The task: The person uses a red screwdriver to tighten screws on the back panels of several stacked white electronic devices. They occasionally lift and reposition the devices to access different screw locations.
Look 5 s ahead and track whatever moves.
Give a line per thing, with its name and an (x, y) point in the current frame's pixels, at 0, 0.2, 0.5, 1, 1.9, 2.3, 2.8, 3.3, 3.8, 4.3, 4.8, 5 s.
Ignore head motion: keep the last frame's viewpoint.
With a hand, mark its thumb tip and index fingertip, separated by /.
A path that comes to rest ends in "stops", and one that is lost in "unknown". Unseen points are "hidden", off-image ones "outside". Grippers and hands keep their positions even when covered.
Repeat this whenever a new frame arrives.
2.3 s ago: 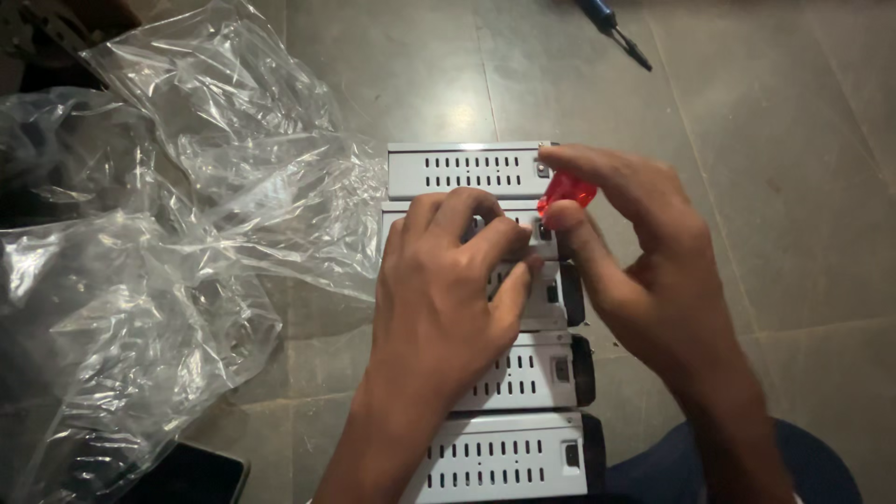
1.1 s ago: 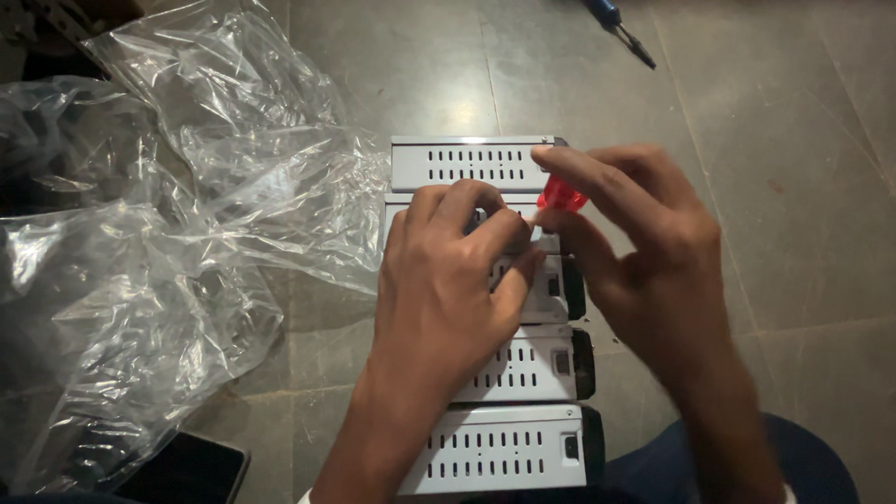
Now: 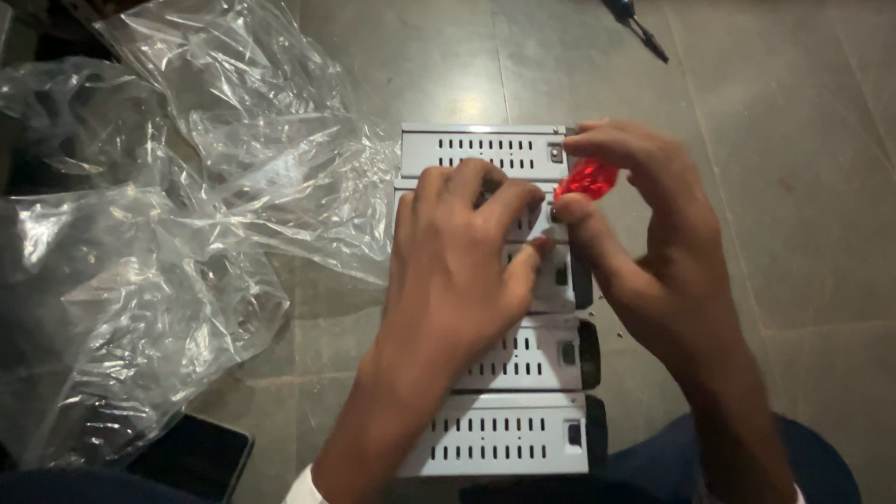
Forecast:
red stubby screwdriver: (585, 182) (592, 189) (606, 193) (856, 188) (879, 193) outside outside (727, 155) (609, 141) (575, 156) (566, 165) (569, 175)
left hand: (537, 245)/(535, 202) (540, 240)/(544, 203) (560, 230)/(566, 200) (599, 227)/(594, 204) (614, 239)/(600, 226) (868, 501)/(852, 477) (662, 340)/(658, 328) (728, 405)/(696, 428) (562, 287)/(536, 218) (555, 285)/(528, 207) stops
right hand: (568, 211)/(577, 155) (577, 210)/(571, 150) (603, 228)/(590, 161) (885, 178)/outside outside outside outside (752, 139)/(769, 90) (594, 152)/(612, 106) (572, 181)/(561, 133) (558, 180)/(546, 136) (570, 188)/(543, 155)

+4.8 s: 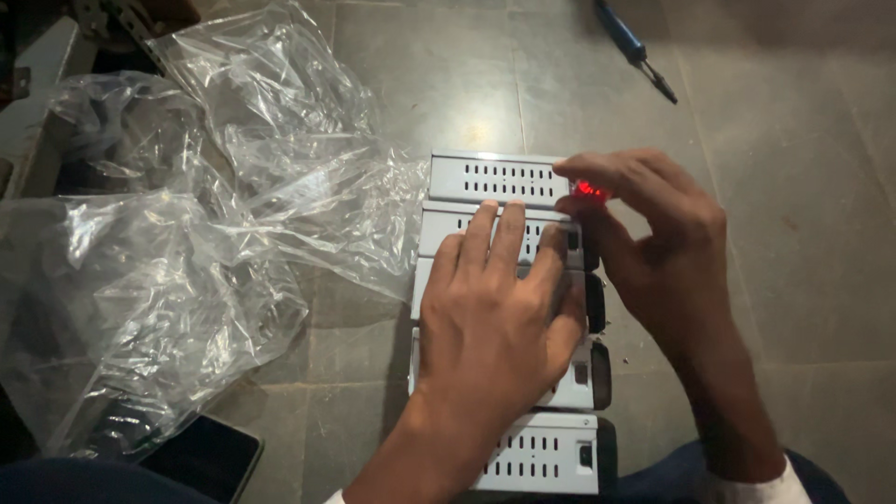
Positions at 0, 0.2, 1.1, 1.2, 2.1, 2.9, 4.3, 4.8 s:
red stubby screwdriver: (589, 190) (592, 199) (591, 190) (601, 185) (603, 185) (608, 177) (613, 183) (629, 184)
left hand: (570, 298)/(551, 226) (572, 302)/(551, 227) (572, 296)/(558, 223) (575, 294)/(560, 222) (573, 296)/(556, 224) (575, 293)/(556, 222) (582, 295)/(562, 227) (585, 298)/(573, 230)
right hand: (580, 204)/(573, 163) (591, 212)/(570, 180) (575, 210)/(566, 152) (573, 194)/(572, 142) (588, 211)/(574, 161) (586, 206)/(600, 154) (592, 203)/(592, 142) (602, 211)/(604, 160)

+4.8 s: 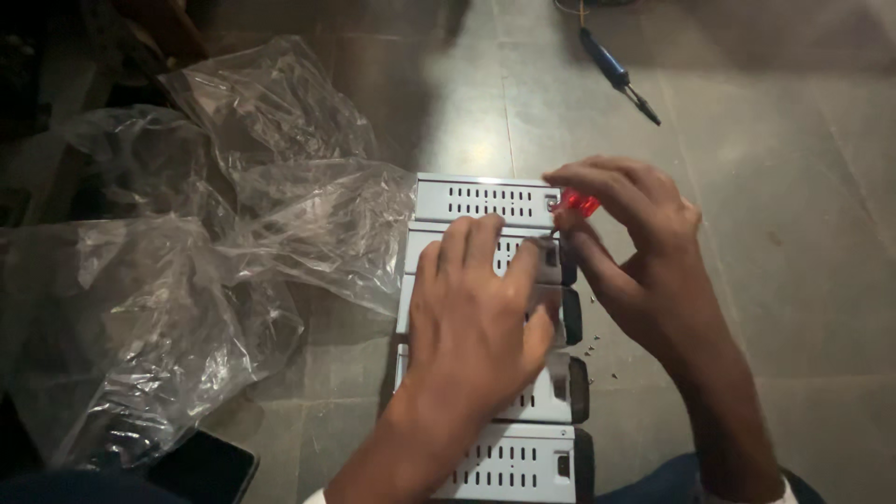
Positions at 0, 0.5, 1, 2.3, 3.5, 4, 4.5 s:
red stubby screwdriver: (575, 203) (617, 207) (757, 189) (757, 195) (663, 171) (596, 160) (569, 167)
left hand: (544, 307)/(531, 245) (569, 248)/(570, 229) (593, 248)/(597, 232) (587, 231)/(576, 247) (769, 485)/(735, 501) (539, 249)/(531, 195) (531, 253)/(529, 209)
right hand: (554, 227)/(552, 182) (596, 224)/(596, 176) (728, 192)/(754, 149) (729, 192)/(757, 150) (646, 173)/(664, 136) (577, 162)/(600, 127) (550, 176)/(563, 129)

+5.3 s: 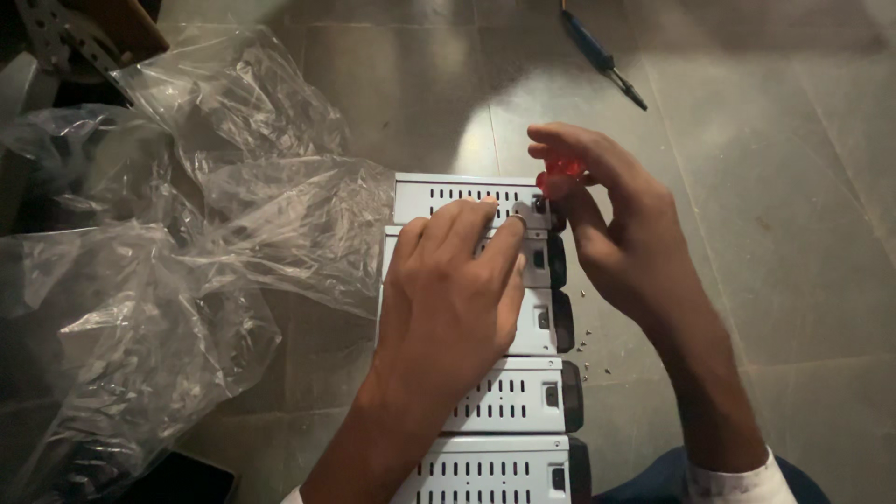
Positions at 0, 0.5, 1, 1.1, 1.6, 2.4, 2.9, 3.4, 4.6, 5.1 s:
red stubby screwdriver: (560, 171) (564, 166) (561, 172) (559, 168) (550, 169) (551, 169) (560, 164) (551, 169) (630, 176) (816, 144)
left hand: (518, 270)/(517, 222) (515, 261)/(518, 220) (515, 267)/(513, 221) (516, 268)/(514, 222) (512, 270)/(514, 220) (513, 266)/(511, 220) (512, 262)/(513, 219) (513, 266)/(515, 217) (566, 225)/(570, 203) (568, 208)/(562, 209)
right hand: (550, 185)/(535, 129) (545, 173)/(544, 123) (547, 184)/(532, 137) (544, 179)/(537, 131) (537, 184)/(523, 130) (539, 182)/(528, 132) (540, 171)/(533, 129) (537, 188)/(523, 146) (618, 188)/(625, 133) (838, 131)/(850, 75)

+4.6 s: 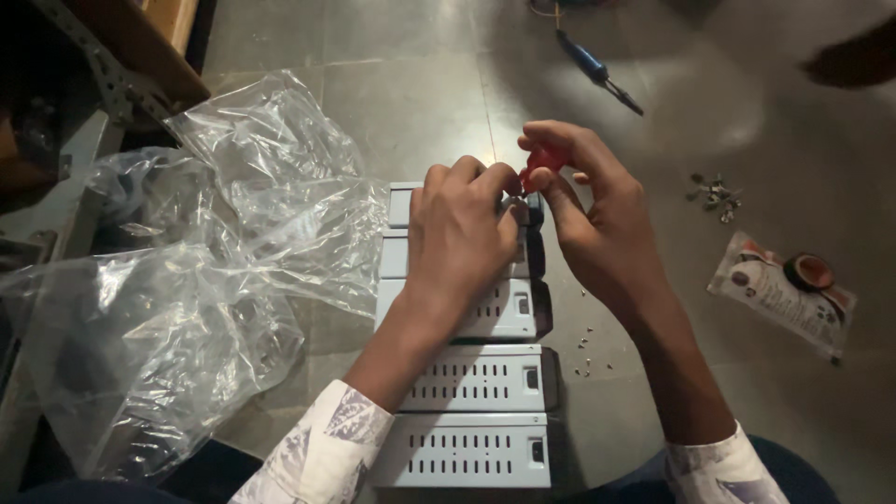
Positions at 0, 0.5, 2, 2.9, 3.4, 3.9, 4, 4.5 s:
red stubby screwdriver: (542, 164) (678, 125) (528, 137) (501, 131) (500, 129) (491, 138) stops
left hand: (509, 211)/(511, 193) (521, 200)/(515, 201) (492, 239)/(467, 178) (473, 234)/(460, 181) stops
right hand: (534, 175)/(533, 130) (690, 114)/(695, 69) (514, 142)/(528, 106) (487, 139)/(500, 105) (490, 136)/(500, 103) (477, 152)/(477, 117) (482, 151)/(474, 119) (482, 151)/(467, 118)

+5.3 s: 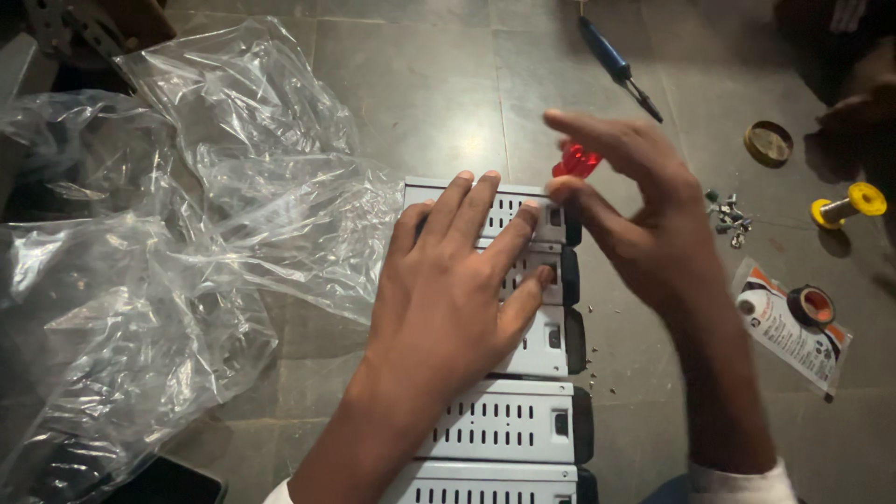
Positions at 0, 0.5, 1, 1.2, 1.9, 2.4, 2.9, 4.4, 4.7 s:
red stubby screwdriver: (574, 164) (578, 156) (574, 164) (575, 161) (574, 153) (600, 161) (692, 143) (717, 139) (724, 138)
left hand: (540, 278)/(528, 207) (535, 276)/(522, 208) (533, 276)/(523, 206) (535, 276)/(525, 208) (534, 274)/(520, 201) (563, 200)/(562, 177) (586, 201)/(574, 191) (569, 206)/(576, 185) (568, 198)/(569, 182)
right hand: (556, 169)/(547, 117) (560, 169)/(562, 116) (567, 176)/(553, 121) (562, 166)/(558, 111) (559, 174)/(559, 114) (576, 180)/(581, 123) (691, 151)/(702, 96) (713, 142)/(742, 89) (718, 140)/(750, 83)

